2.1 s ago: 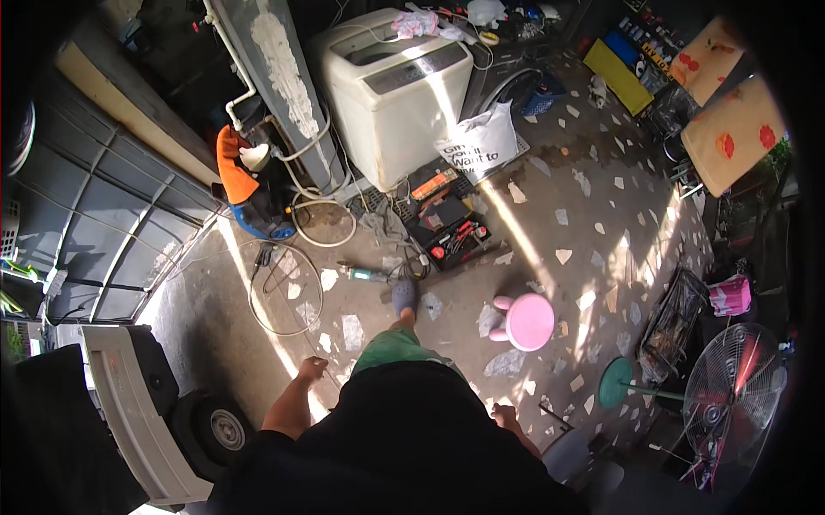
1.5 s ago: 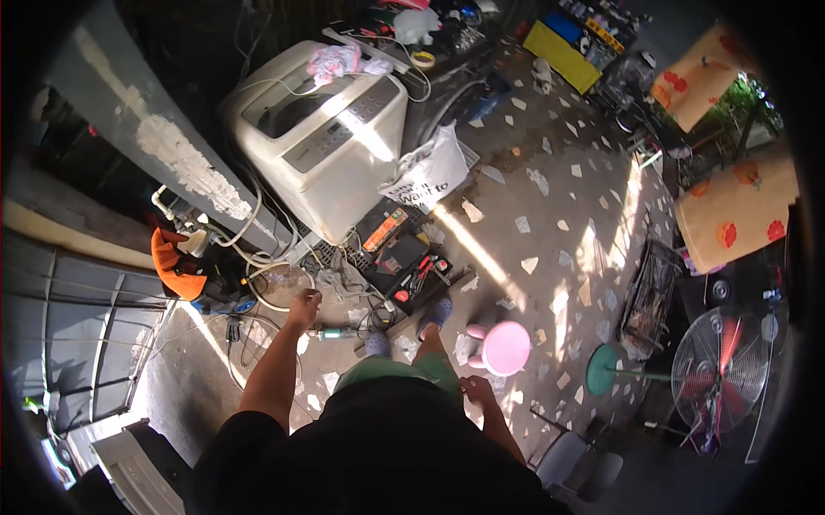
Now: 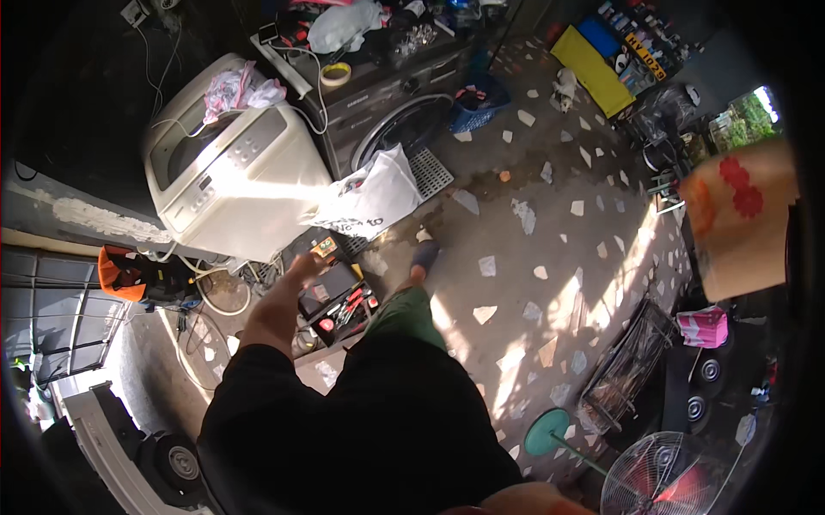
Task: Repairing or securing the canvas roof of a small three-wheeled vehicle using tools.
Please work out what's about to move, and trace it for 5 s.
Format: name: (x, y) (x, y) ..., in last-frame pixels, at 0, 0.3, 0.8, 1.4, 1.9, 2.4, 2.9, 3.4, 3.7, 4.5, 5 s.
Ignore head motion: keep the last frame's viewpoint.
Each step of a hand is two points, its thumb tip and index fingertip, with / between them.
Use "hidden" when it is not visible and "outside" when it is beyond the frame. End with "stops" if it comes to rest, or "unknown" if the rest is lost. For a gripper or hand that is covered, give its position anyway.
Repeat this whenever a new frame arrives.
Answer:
large screwdriver with clear dark handle: hidden hidden hidden (319, 56) (405, 182) (436, 323) (460, 369) (497, 337) (487, 359) outside outside
thin screwdriver with green handle: hidden hidden hidden hidden hidden hidden hidden (482, 337) hidden hidden outside
small screw with silver washer: hidden hidden hidden hidden hidden hidden hidden hidden hidden (330, 504) outside
left hand: (326, 272)/(325, 272) (326, 75)/(318, 72) (319, 70)/(306, 65) (310, 86)/(302, 81) (416, 199)/(408, 203) (463, 322)/(460, 327) (484, 359)/(483, 362) (514, 322)/(516, 326) (505, 341)/(505, 345) (332, 508)/(334, 504) outside
right hand: (474, 391)/(474, 394) (504, 341)/(502, 345) (505, 239)/(503, 242) (415, 61)/(415, 60) (389, 57)/(382, 54) (377, 32)/(374, 34) (371, 50)/(373, 46) (379, 33)/(383, 32) (391, 20)/(396, 22) (329, 504)/(326, 504) outside

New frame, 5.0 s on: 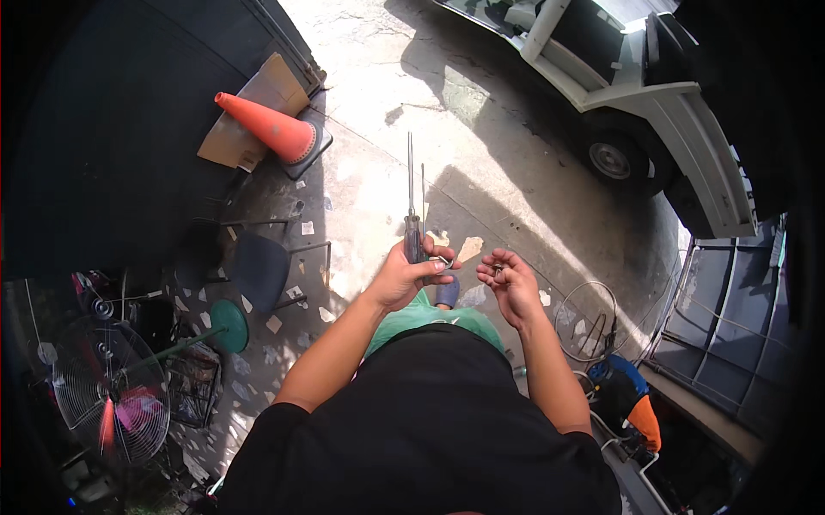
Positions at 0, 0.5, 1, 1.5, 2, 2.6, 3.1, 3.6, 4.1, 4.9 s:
large screwdriver with clear dark handle: (411, 212) (338, 49) outside outside outside outside outside hidden hidden hidden
thin screwdriver with green handle: (424, 219) (348, 51) outside outside outside outside outside outside hidden hidden
small screw with silver washer: (498, 269) (403, 35) hidden hidden hidden hidden hidden hidden hidden hidden
left hand: (442, 264)/(430, 250) (369, 58)/(363, 61) outside outside outside outside outside unknown
right hand: (498, 272)/(495, 252) (405, 39)/(404, 15) outside outside outside outside outside outside unknown

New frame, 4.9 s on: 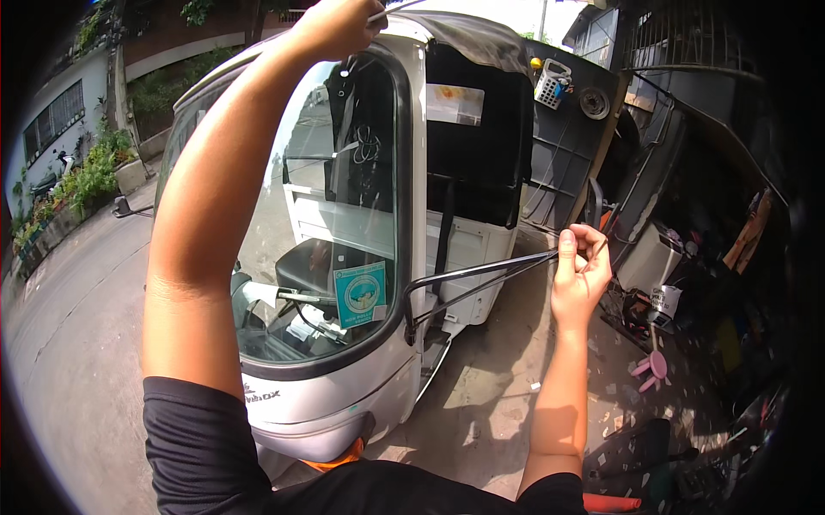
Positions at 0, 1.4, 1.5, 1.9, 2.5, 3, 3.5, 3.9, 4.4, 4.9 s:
large screwdriver with clear dark handle: (391, 9) (426, 7) (418, 7) (417, 11) (412, 9) (408, 8) (393, 12) (396, 12) outside (370, 15)
thin screwdriver with green handle: (522, 269) (450, 27) (438, 30) (419, 72) (434, 66) (416, 58) (416, 68) (415, 78) (427, 20) (424, 78)
black canvas roof cover: (470, 36) (433, 28) (424, 29) (449, 29) (455, 27) (465, 31) (446, 19) (441, 19) (417, 6) (431, 20)
left hand: (375, 24)/(377, 27) (398, 16)/(401, 16) (390, 17)/(394, 17) (407, 31)/(394, 22) (400, 22)/(389, 18) (376, 26)/(384, 17) (359, 25)/(363, 19) (363, 19)/(366, 17) (347, 13)/(343, 8) (365, 29)/(354, 21)
right hand: (567, 229)/(574, 226) (439, 31)/(438, 27) (434, 37)/(432, 28) (440, 58)/(426, 43) (439, 51)/(430, 45) (427, 49)/(435, 38) (432, 50)/(439, 48) (435, 61)/(443, 56) (446, 12)/(456, 12) (441, 58)/(448, 53)

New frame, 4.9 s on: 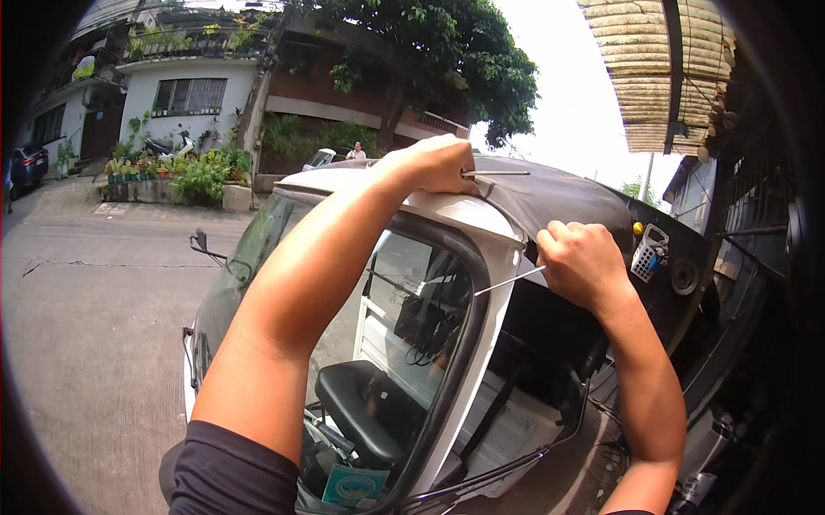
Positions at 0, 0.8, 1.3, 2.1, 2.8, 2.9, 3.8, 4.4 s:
large screwdriver with clear dark handle: (485, 173) (529, 191) (543, 196) hidden hidden hidden hidden (549, 194)
thin screwdriver with green handle: (521, 277) (506, 288) (514, 282) (609, 275) (627, 209) (629, 201) (562, 233) (553, 233)
black canvas roof cover: (548, 196) (564, 211) (568, 213) (572, 221) hidden hidden (565, 205) (570, 216)
left hand: (475, 190)/(467, 174) (513, 209)/(494, 188) (520, 217)/(508, 186) (530, 216)/(522, 187) unknown
right hand: (546, 255)/(555, 250) (540, 260)/(544, 259) (543, 264)/(550, 250) (619, 280)/(617, 266) (577, 193)/(585, 176) (598, 179)/(611, 159) (563, 234)/(567, 220) (548, 245)/(549, 240)

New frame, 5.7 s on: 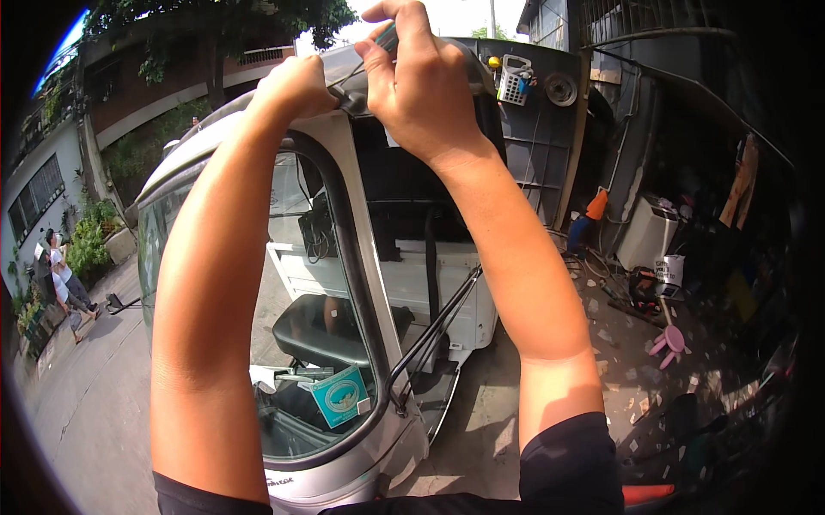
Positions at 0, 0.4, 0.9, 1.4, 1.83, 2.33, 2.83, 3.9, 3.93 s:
thin screwdriver with green handle: (367, 62) hidden hidden hidden hidden hidden (343, 99) (239, 336) (237, 342)
black canvas roof cover: (353, 75) (444, 63) (442, 65) (399, 83) (349, 89) (382, 70) (411, 68) (374, 130) (374, 130)
left hand: (325, 100)/(313, 82) (330, 96)/(321, 77) (351, 86)/(350, 71) (342, 88)/(334, 75) (326, 81)/(324, 67) (337, 80)/(344, 68) (379, 92)/(383, 63) (220, 334)/(279, 351) (223, 336)/(280, 347)
right hand: (363, 43)/(378, 16) (333, 52)/(327, 34) (296, 48)/(292, 38) (280, 58)/(283, 50) (301, 77)/(311, 65) (350, 89)/(382, 95) (372, 99)/(390, 90) (289, 421)/(299, 387) (300, 421)/(309, 389)

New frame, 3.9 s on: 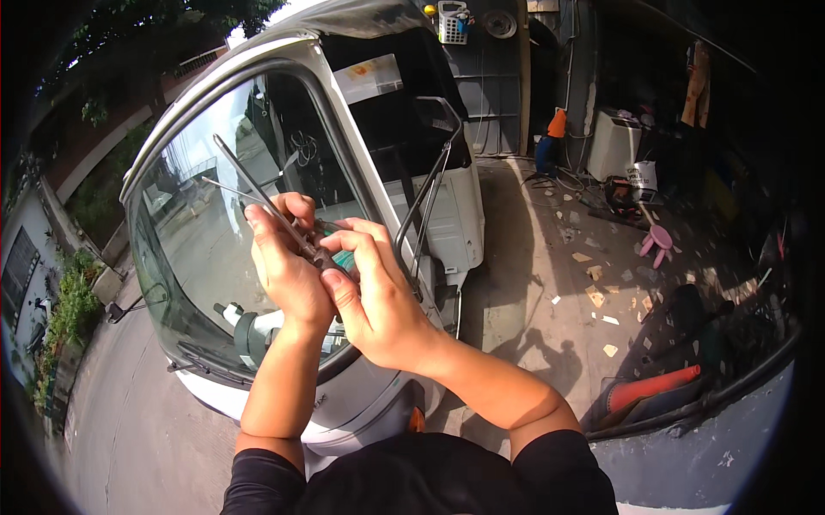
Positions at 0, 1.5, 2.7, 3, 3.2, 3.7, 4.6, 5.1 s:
large screwdriver with clear dark handle: (276, 214) (336, 11) (336, 17) (300, 28) (306, 18) (320, 18) (269, 17) outside
thin screwdriver with green handle: (264, 202) (394, 16) (399, 13) (400, 12) (403, 6) (401, 12) (394, 10) (399, 3)
black canvas roof cover: (367, 18) (315, 19) (310, 20) (311, 22) (306, 19) (305, 21) (294, 25) (295, 24)
left hand: (250, 200)/(303, 205) (383, 39)/(374, 40) (381, 38)/(376, 31) (391, 37)/(385, 33) (387, 37)/(382, 33) (395, 35)/(385, 31) (382, 40)/(381, 38) (386, 37)/(384, 34)
right hand: (330, 272)/(334, 239) outside (353, 8)/(358, 3) outside outside (347, 3)/outside outside outside

